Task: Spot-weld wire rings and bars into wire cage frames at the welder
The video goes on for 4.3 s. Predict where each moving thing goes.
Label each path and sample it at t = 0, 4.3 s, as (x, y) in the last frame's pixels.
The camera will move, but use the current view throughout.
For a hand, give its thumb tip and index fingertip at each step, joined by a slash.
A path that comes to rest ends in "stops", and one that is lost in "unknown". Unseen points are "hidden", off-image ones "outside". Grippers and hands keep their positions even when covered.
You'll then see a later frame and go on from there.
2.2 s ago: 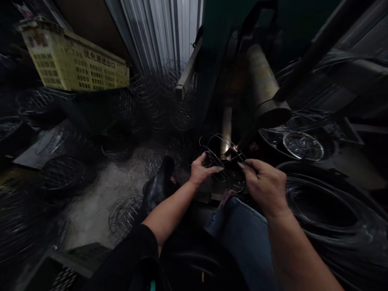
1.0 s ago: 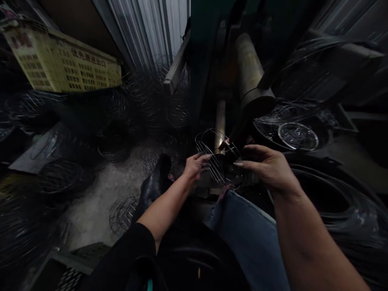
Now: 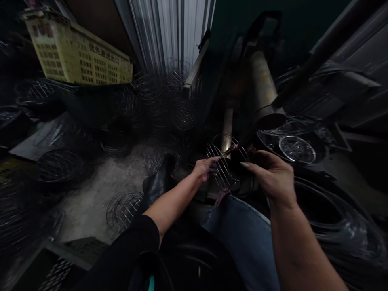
left hand: (220, 157)/(218, 162) (198, 186)/(199, 182)
right hand: (245, 161)/(253, 154) (222, 220)/(230, 205)

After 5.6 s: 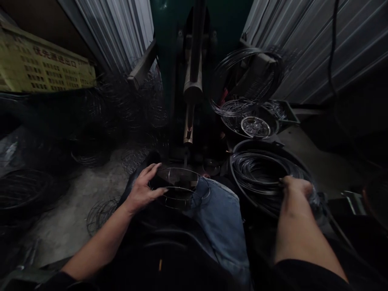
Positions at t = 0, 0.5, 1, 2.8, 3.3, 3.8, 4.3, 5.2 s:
round wire cage frame: (181, 188) (175, 187) (175, 187) (181, 187) (184, 176) (195, 162) (197, 154) (195, 148)
thin wire ring: hidden hidden (271, 233) (207, 187) (172, 169) (184, 150) (189, 143) (188, 135)
left hand: (166, 187)/(161, 165) (232, 227)/(228, 198) (249, 217)/(245, 209) (177, 217)/(177, 189) (158, 188)/(154, 160) (167, 164)/(175, 153) (171, 154)/(178, 147) (173, 146)/(176, 138)

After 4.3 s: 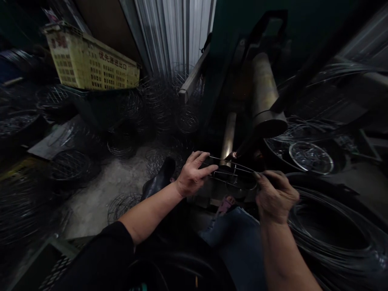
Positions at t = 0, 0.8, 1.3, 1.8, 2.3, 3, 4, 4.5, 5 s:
round wire cage frame: (232, 176) (229, 168) (226, 167) (214, 164) (227, 168) (228, 166) (229, 171) stops
thin wire ring: (232, 167) (231, 157) (232, 156) hidden hidden hidden hidden hidden hidden
left hand: (206, 174)/(216, 168) (209, 165)/(215, 157) (209, 163)/(214, 152) (235, 182)/(215, 159) (237, 183)/(223, 163) (232, 177)/(227, 165) (224, 159)/(223, 164) (219, 156)/(220, 166) (214, 157)/(217, 165)
right hand: (255, 172)/(260, 177) (253, 161)/(258, 165) (254, 163)/(258, 166) (254, 172)/(256, 171) (248, 186)/(246, 185) (239, 167)/(239, 168) (241, 172)/(239, 174) (245, 188)/(242, 187) (239, 171)/(241, 171)

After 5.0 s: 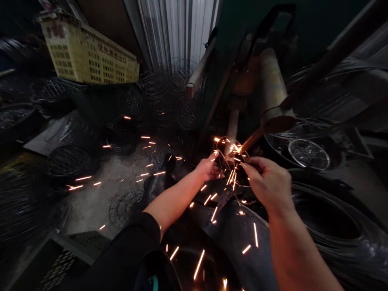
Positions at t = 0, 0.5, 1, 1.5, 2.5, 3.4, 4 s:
left hand: (217, 153)/(219, 161) (232, 184)/(227, 162) (230, 176)/(222, 156) (232, 180)/(225, 163) (225, 165)/(221, 162) (219, 154)/(216, 159) (225, 164)/(219, 168)
right hand: (244, 165)/(246, 165) (255, 190)/(251, 187) (249, 166)/(244, 165) (254, 192)/(256, 190) (254, 189)/(254, 186) (242, 160)/(239, 159) (249, 187)/(250, 184)

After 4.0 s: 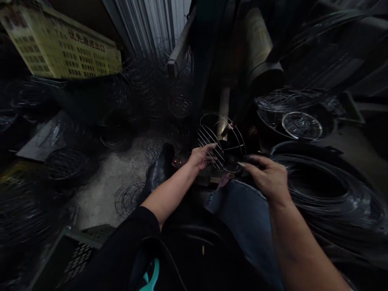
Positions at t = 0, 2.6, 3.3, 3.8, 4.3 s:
round wire cage frame: (221, 145) (231, 161) (220, 142) (226, 146) (230, 149)
right hand: (241, 162)/(242, 160) (250, 162)/(250, 155) (240, 149)/(241, 146) (244, 146)/(249, 142) (248, 186)/(251, 180)

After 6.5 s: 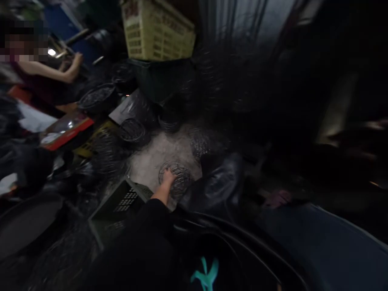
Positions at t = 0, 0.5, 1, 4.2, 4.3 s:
round wire cage frame: (175, 179) (183, 171) (198, 157) (284, 197) (284, 197)

